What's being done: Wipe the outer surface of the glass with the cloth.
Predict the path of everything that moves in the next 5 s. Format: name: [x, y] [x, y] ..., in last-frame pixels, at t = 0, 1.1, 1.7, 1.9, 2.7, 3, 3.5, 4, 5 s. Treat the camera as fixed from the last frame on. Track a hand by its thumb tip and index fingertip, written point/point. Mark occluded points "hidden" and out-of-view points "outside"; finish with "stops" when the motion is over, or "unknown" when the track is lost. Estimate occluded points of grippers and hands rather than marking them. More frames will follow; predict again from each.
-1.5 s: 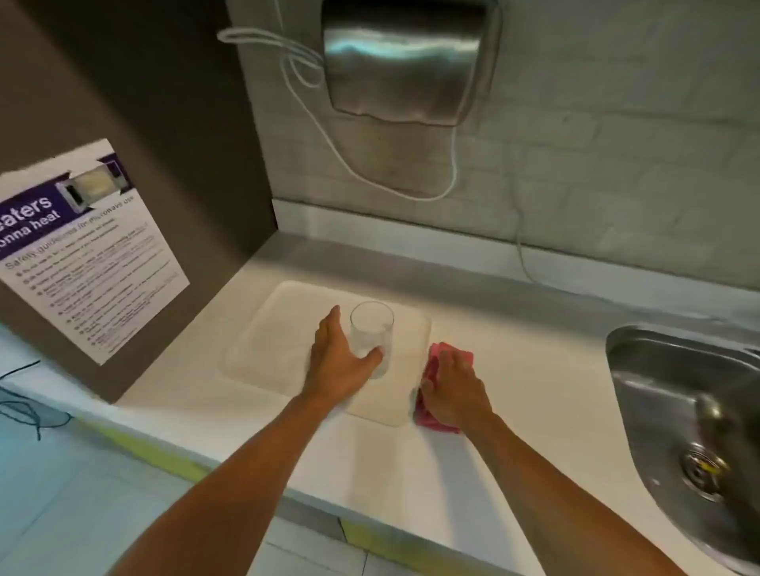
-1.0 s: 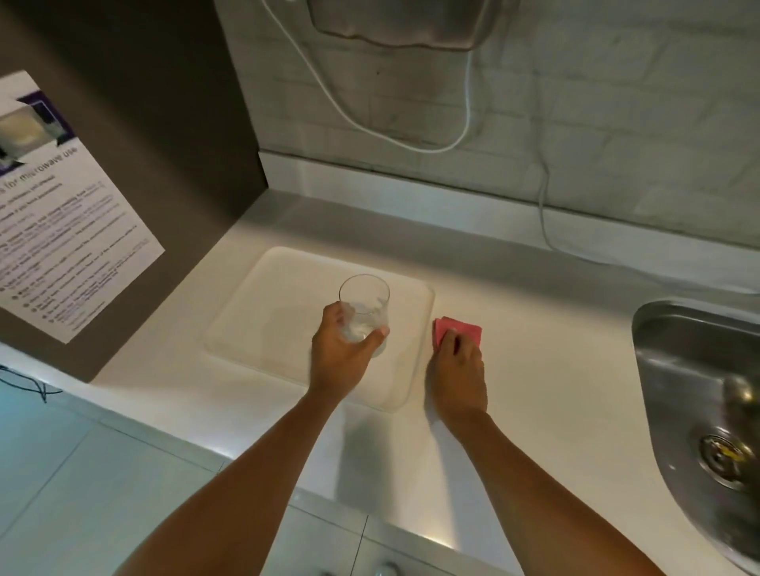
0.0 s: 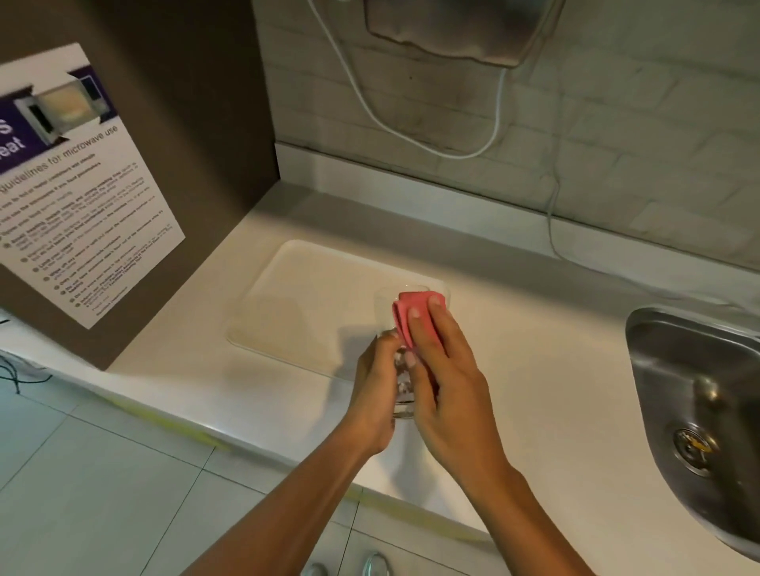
clear drinking glass: [401, 360] [401, 383] [395, 385] [402, 399] [396, 402] [389, 399] [387, 382] [392, 407] [384, 410]
pink cloth: [418, 318] [408, 351] [404, 350] [417, 350] [412, 384] [404, 419] [407, 410] [406, 408] [408, 472]
left hand: [400, 330]/[424, 335] [391, 354]/[418, 368] [382, 359]/[421, 374] [389, 371]/[425, 391] [381, 375]/[422, 395] [377, 372]/[416, 396] [373, 356]/[420, 383] [374, 381]/[423, 387] [364, 375]/[406, 408]
right hand: [414, 353]/[420, 304] [417, 389]/[408, 336] [412, 390]/[406, 338] [427, 384]/[423, 334] [423, 418]/[418, 366] [416, 457]/[411, 402] [413, 454]/[409, 395] [406, 457]/[401, 394] [412, 523]/[403, 456]

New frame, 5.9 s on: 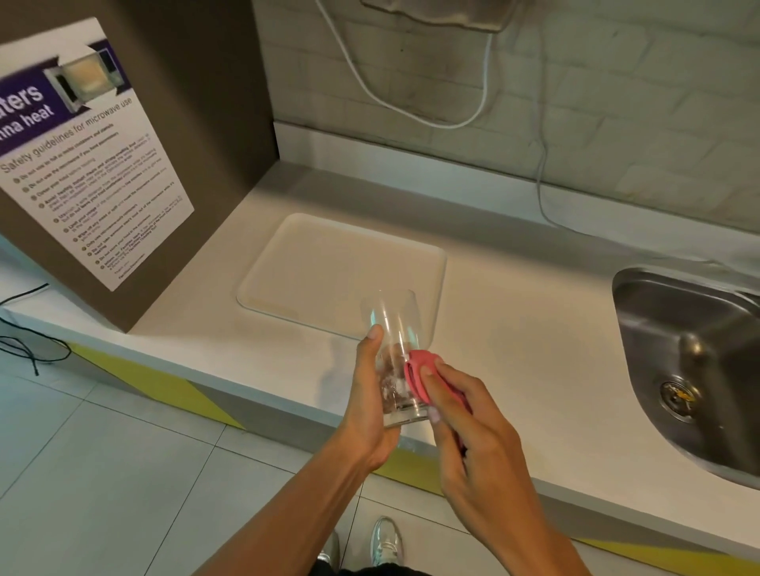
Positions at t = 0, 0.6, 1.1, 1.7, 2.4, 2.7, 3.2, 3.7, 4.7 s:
clear drinking glass: [397, 357] [408, 384] [408, 384] [410, 390] [406, 380] [397, 378] [384, 358] [387, 369] [386, 371]
pink cloth: [420, 375] [433, 343] [421, 321] [437, 328] [431, 331] [421, 360] [401, 398] [409, 371] [415, 390]
left hand: [384, 328]/[430, 359] [390, 339]/[420, 367] [386, 339]/[436, 364] [387, 342]/[432, 369] [382, 335]/[422, 362] [366, 334]/[419, 361] [364, 326]/[407, 352] [364, 327]/[406, 357] [360, 333]/[403, 362]
right hand: [433, 412]/[425, 361] [437, 363]/[433, 319] [432, 356]/[426, 304] [446, 348]/[438, 305] [442, 358]/[437, 312] [434, 392]/[424, 339] [406, 452]/[385, 392] [427, 401]/[414, 355] [434, 422]/[418, 376]

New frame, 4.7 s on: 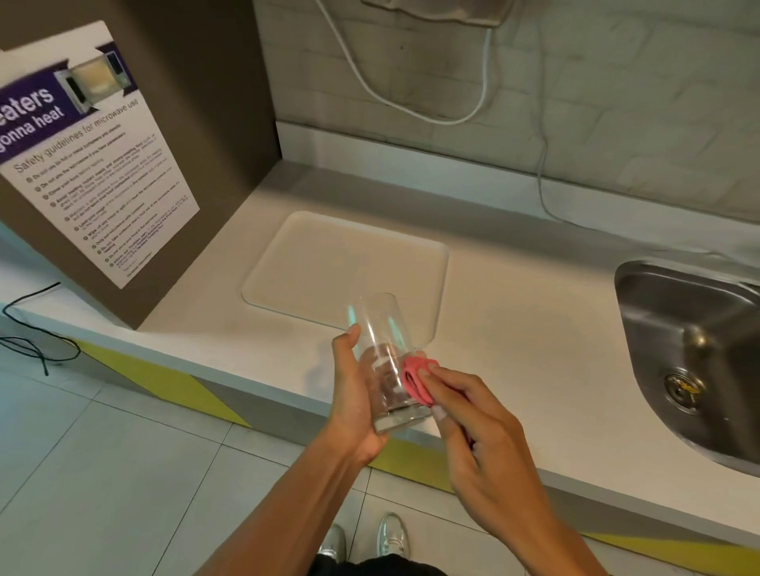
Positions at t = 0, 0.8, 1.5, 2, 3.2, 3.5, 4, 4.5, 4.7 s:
clear drinking glass: [388, 362] [410, 392] [409, 385] [400, 376] [413, 368] [393, 347] [396, 363] [387, 356] [390, 357]
pink cloth: [417, 379] [423, 328] [431, 331] [413, 344] [441, 328] [415, 374] [419, 366] [415, 396] [420, 386]
left hand: [363, 325]/[405, 354] [387, 341]/[420, 378] [389, 332]/[418, 366] [383, 328]/[419, 359] [387, 319]/[405, 350] [363, 307]/[407, 339] [363, 313]/[402, 349] [350, 312]/[395, 344] [364, 313]/[399, 346]
right hand: [436, 410]/[420, 365] [436, 349]/[427, 303] [442, 352]/[431, 310] [424, 384]/[412, 331] [451, 347]/[442, 312] [419, 421]/[408, 361] [436, 400]/[424, 347] [425, 444]/[403, 388] [430, 423]/[413, 372]

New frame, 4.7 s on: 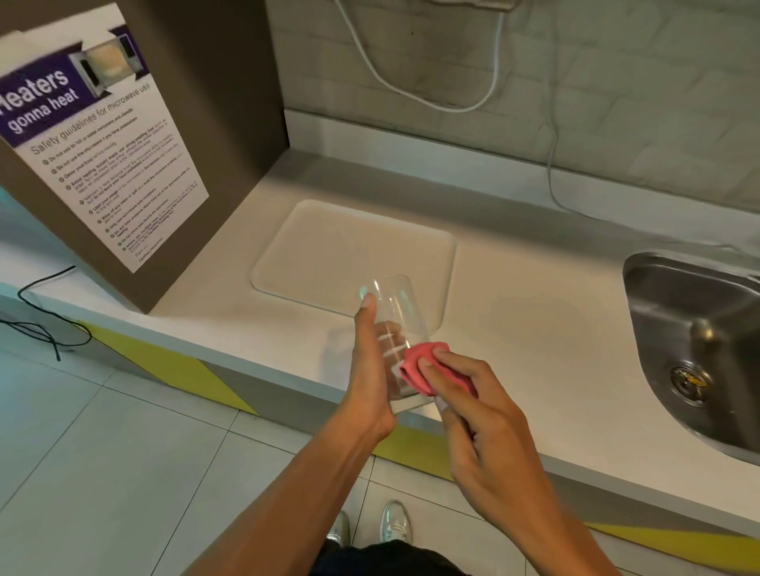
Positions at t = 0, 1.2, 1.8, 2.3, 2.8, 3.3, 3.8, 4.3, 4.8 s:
clear drinking glass: [399, 341] [407, 359] [405, 357] [408, 366] [401, 357] [408, 358] [400, 346] [396, 339] [401, 334]
pink cloth: [430, 368] [429, 336] [422, 333] [430, 336] [424, 334] [440, 328] [417, 333] [420, 360] [422, 345]
left hand: [375, 296]/[407, 331] [383, 307]/[414, 337] [382, 306]/[431, 334] [374, 313]/[430, 330] [370, 306]/[425, 324] [379, 311]/[425, 335] [380, 291]/[419, 323] [378, 294]/[408, 325] [381, 291]/[425, 323]
right hand: [439, 405]/[423, 354] [443, 366]/[429, 316] [426, 382]/[411, 325] [447, 338]/[433, 308] [436, 344]/[426, 309] [437, 324]/[444, 283] [422, 343]/[423, 303] [416, 373]/[413, 332] [411, 362]/[404, 324]

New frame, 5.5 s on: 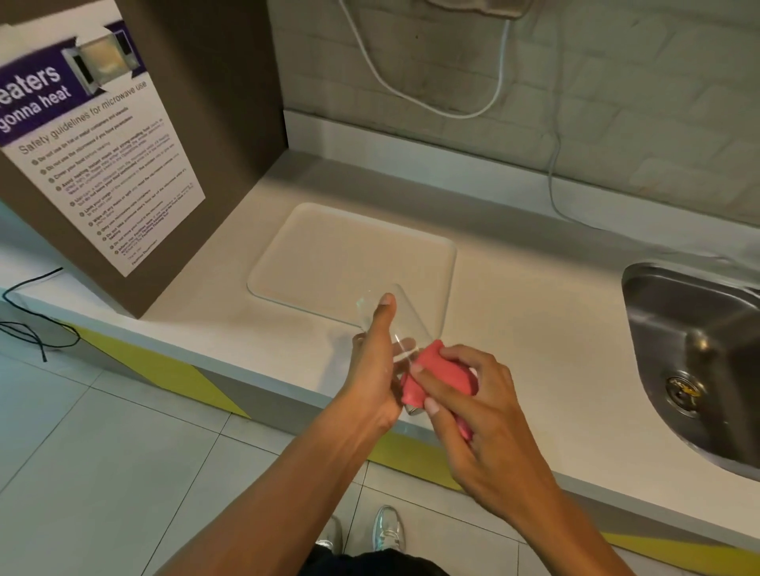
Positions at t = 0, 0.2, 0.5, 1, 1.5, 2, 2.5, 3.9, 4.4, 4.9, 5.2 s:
clear drinking glass: [401, 344] [418, 357] [422, 360] [405, 356] [414, 367] [417, 386] [415, 384] [420, 366] [402, 347] [391, 342] [402, 346]
pink cloth: [437, 378] [443, 354] [441, 343] [426, 346] [440, 335] [437, 338] [429, 325] [439, 330] [420, 340] [421, 360] [423, 350]
left hand: [395, 297]/[404, 329] [409, 304]/[425, 338] [406, 305]/[445, 332] [385, 303]/[435, 329] [392, 309]/[426, 335] [402, 324]/[426, 348] [390, 313]/[424, 335] [386, 302]/[409, 338] [373, 290]/[412, 321] [360, 285]/[404, 320] [377, 284]/[402, 307]
right hand: [429, 402]/[412, 368] [443, 365]/[431, 332] [446, 350]/[435, 312] [427, 364]/[419, 316] [452, 336]/[448, 294] [448, 340]/[449, 300] [441, 336]/[440, 295] [447, 337]/[448, 297] [423, 360]/[419, 314] [427, 368]/[422, 325] [426, 364]/[427, 317]

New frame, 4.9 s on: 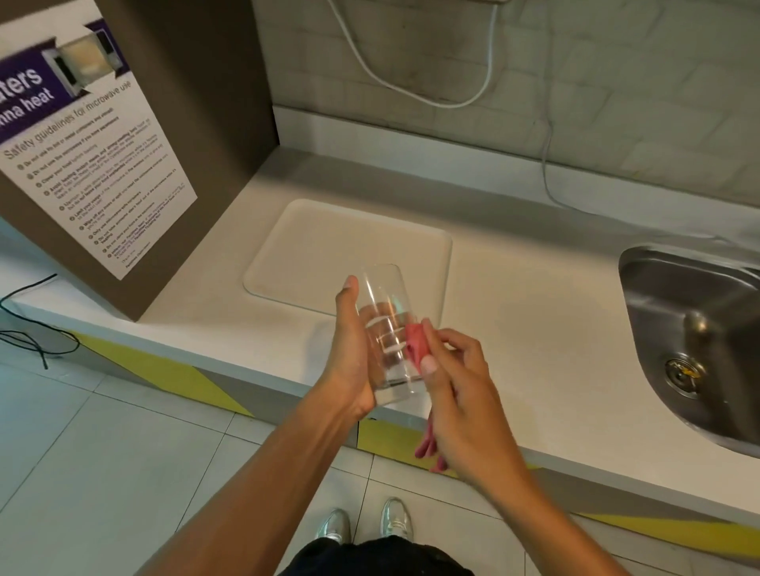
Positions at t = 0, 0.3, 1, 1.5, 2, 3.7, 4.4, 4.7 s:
clear drinking glass: [388, 334] [399, 337] [382, 324] [411, 346] [412, 342] hidden hidden hidden
pink cloth: [418, 350] [419, 340] [408, 342] [437, 329] [443, 350] [406, 349] [409, 330] [452, 344]
left hand: [354, 278]/[400, 311] [371, 276]/[398, 299] [366, 261]/[408, 302] [384, 277]/[437, 310] [383, 277]/[437, 306] unknown
right hand: [424, 358]/[417, 315] [423, 354]/[422, 307] [407, 357]/[400, 310] [440, 304]/[425, 279] [445, 307]/[426, 287] [400, 376]/[385, 333] [409, 355]/[407, 304] [444, 308]/[430, 304]

